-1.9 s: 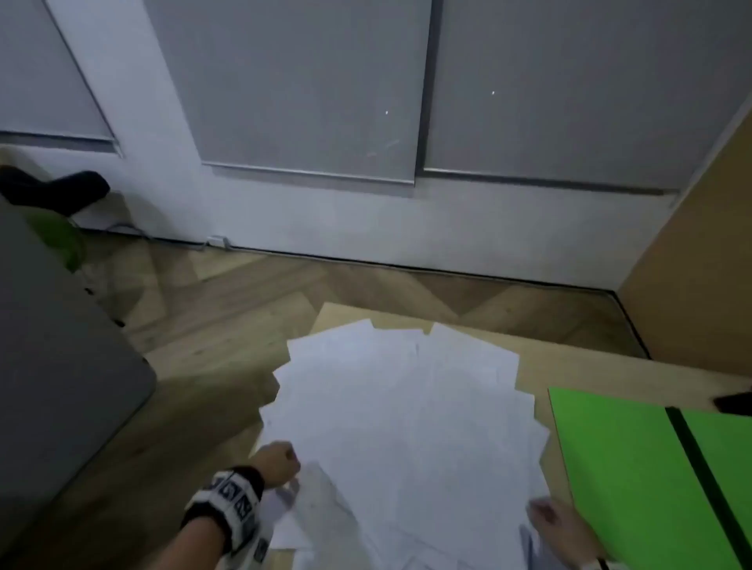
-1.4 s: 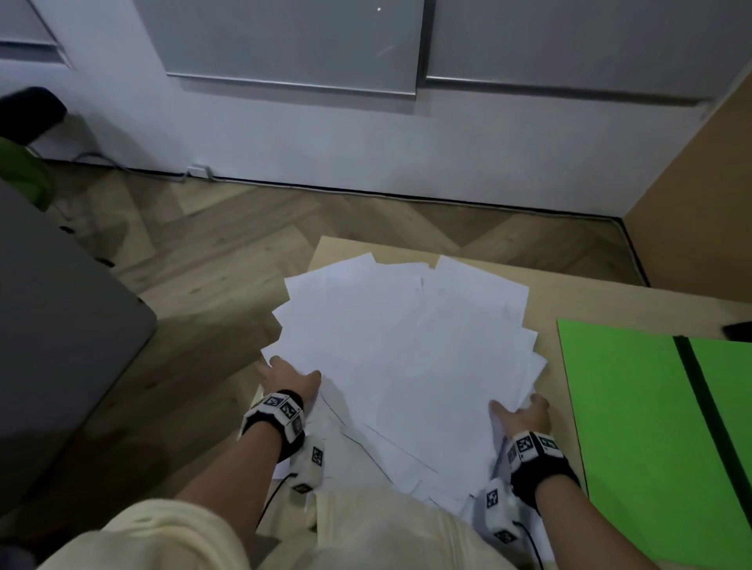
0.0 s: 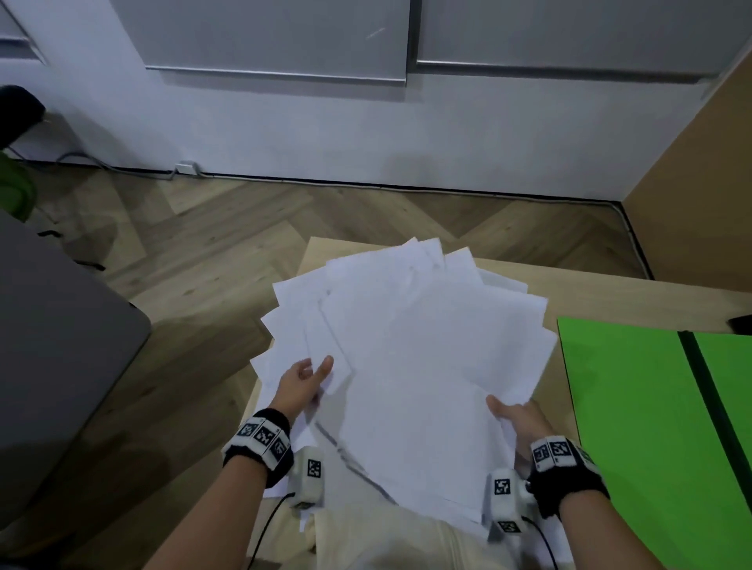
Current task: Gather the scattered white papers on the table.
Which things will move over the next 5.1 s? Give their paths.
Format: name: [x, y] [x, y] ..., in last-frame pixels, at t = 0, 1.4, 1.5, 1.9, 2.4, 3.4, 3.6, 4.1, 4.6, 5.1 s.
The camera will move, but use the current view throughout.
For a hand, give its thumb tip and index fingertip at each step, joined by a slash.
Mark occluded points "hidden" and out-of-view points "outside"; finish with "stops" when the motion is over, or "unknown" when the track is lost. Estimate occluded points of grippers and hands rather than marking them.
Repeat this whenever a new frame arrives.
stack of white papers: [411, 376] [408, 391] [410, 387] [406, 392] [402, 392] [411, 393] stops
left hand: [334, 354]/[323, 369] [331, 402]/[326, 395] [327, 403]/[321, 396] [351, 394]/[344, 396] [301, 365]/[307, 373] [353, 461]/[343, 461] [338, 414]/[335, 418] [303, 391]/[303, 382] [320, 388]/[315, 380] [329, 363]/[323, 361]
right hand: [477, 395]/[494, 398] [515, 408]/[526, 399] [515, 410]/[526, 402] [478, 422]/[510, 420] [479, 427]/[503, 419] [506, 418]/[520, 414] [488, 426]/[515, 417] [497, 430]/[512, 433] [475, 430]/[499, 421] [500, 437]/[497, 426]

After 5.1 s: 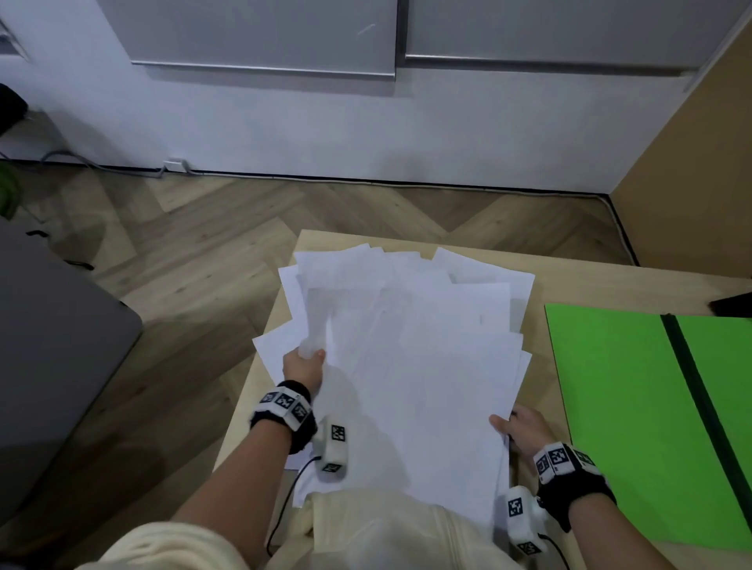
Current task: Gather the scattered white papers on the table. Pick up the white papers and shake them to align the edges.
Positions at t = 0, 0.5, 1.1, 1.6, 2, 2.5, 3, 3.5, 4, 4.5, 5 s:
stack of white papers: [405, 378] [412, 376] [414, 378] [411, 374] [404, 368] [399, 373] [404, 373] [404, 369] [448, 206] [440, 273] [408, 387]
left hand: [321, 352]/[315, 350] [306, 362]/[273, 368] [298, 337]/[287, 349] [308, 366]/[306, 370] [335, 343]/[327, 361] [329, 388]/[321, 378] [335, 388]/[331, 372] [342, 375]/[340, 361] [346, 295]/[337, 255] [356, 323]/[341, 294] [340, 373]/[336, 370]
right hand: [490, 420]/[487, 410] [495, 411]/[503, 408] [480, 416]/[500, 411] [473, 402]/[486, 395] [453, 384]/[477, 383] [453, 398]/[470, 379] [469, 390]/[482, 381] [460, 389]/[477, 380] [520, 306]/[536, 279] [497, 348]/[509, 326] [470, 388]/[493, 379]

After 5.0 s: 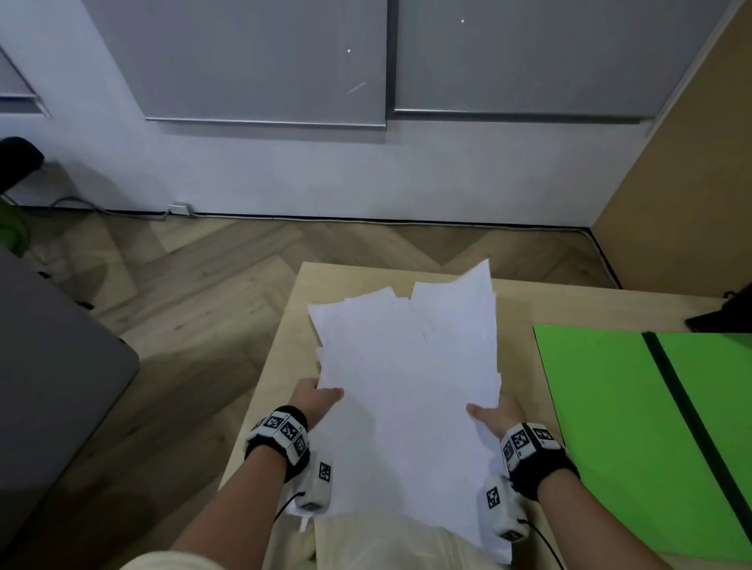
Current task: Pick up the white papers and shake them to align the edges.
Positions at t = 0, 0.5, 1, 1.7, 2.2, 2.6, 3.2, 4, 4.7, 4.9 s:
stack of white papers: [408, 405] [411, 399] [402, 400] [401, 408] [441, 244] [438, 258] [434, 277] [403, 404] [415, 391] [412, 377]
left hand: [342, 393]/[339, 392] [337, 413]/[342, 392] [339, 402]/[336, 390] [346, 407]/[336, 397] [355, 309]/[352, 294] unknown
right hand: [467, 405]/[489, 397] [466, 422]/[491, 414] [443, 410]/[467, 405] [456, 424]/[474, 416] [519, 318]/[516, 309] unknown

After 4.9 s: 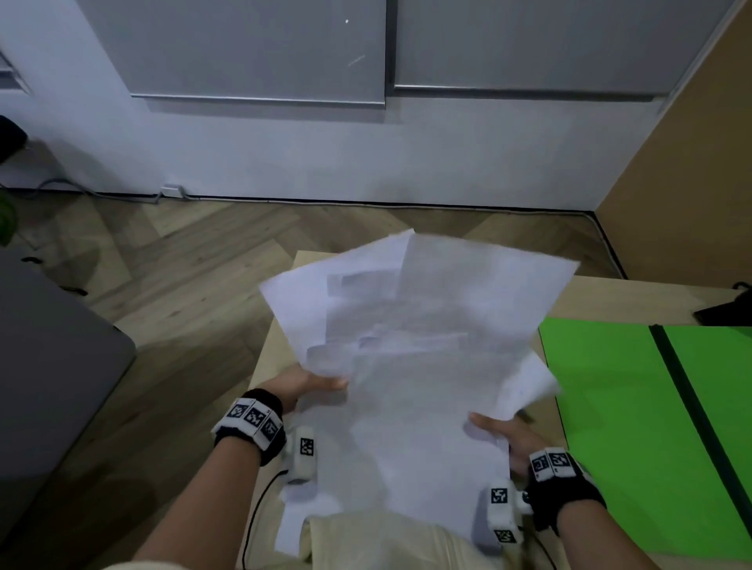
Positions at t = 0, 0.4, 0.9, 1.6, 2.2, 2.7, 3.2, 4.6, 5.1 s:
stack of white papers: [411, 376] [438, 287] [441, 274] [453, 290] [435, 289] [436, 309] [440, 298] [450, 332] [455, 328]
left hand: [351, 390]/[352, 365] [364, 305]/[359, 293] [363, 312]/[358, 281] [376, 334]/[376, 290] [372, 324]/[364, 282] [372, 332]/[377, 288] [382, 315]/[383, 272] [406, 269]/[385, 247] [341, 242]/[379, 249]
right hand: [465, 426]/[457, 423] [487, 333]/[499, 318] [493, 323]/[502, 318] [511, 336]/[515, 321] [501, 310]/[510, 303] [507, 331]/[511, 309] [505, 287]/[514, 290] [492, 331]/[502, 320] [507, 320]/[516, 302]

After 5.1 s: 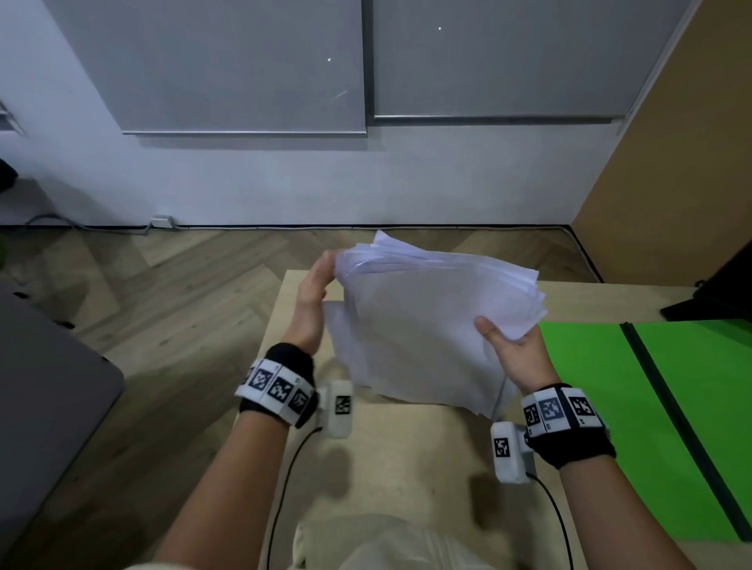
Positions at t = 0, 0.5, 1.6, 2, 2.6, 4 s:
stack of white papers: [432, 327] [438, 329] [416, 321] [416, 301] [409, 316] [423, 321]
left hand: [324, 253]/[360, 258] [331, 315]/[335, 316] [383, 331]/[369, 307] [358, 247]/[361, 248] [351, 253]/[362, 267] [373, 254]/[359, 260]
right hand: [479, 318]/[486, 301] [488, 329]/[493, 315] [464, 325]/[475, 313] [464, 291]/[468, 278] [472, 278]/[471, 268] [483, 273]/[486, 273]

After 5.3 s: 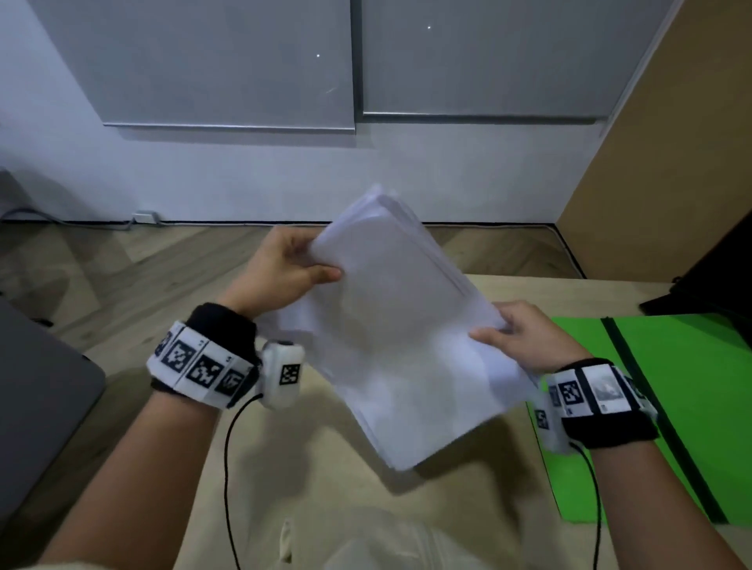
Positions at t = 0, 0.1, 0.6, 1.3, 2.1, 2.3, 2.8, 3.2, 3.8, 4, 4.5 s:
stack of white papers: [399, 329] [380, 317] [380, 272] [384, 343] [392, 334] [390, 348] [388, 355] [409, 336] [386, 319] [393, 301] [402, 255]
left hand: [344, 276]/[348, 260] [316, 281]/[319, 267] [294, 285]/[290, 273] [306, 308]/[288, 303] [319, 333]/[307, 315] [326, 347]/[319, 328] [316, 351]/[308, 337] [405, 304]/[392, 300] [327, 285]/[330, 288] [325, 271]/[328, 272] [345, 271]/[343, 267]
right hand: [470, 333]/[465, 327] [490, 342]/[482, 337] [476, 299]/[473, 291] [470, 299]/[466, 323] [460, 331]/[466, 319] [455, 332]/[462, 330] [458, 334]/[463, 354] [435, 285]/[439, 301] [476, 296]/[470, 293] [449, 271]/[444, 274] [460, 249]/[459, 278]

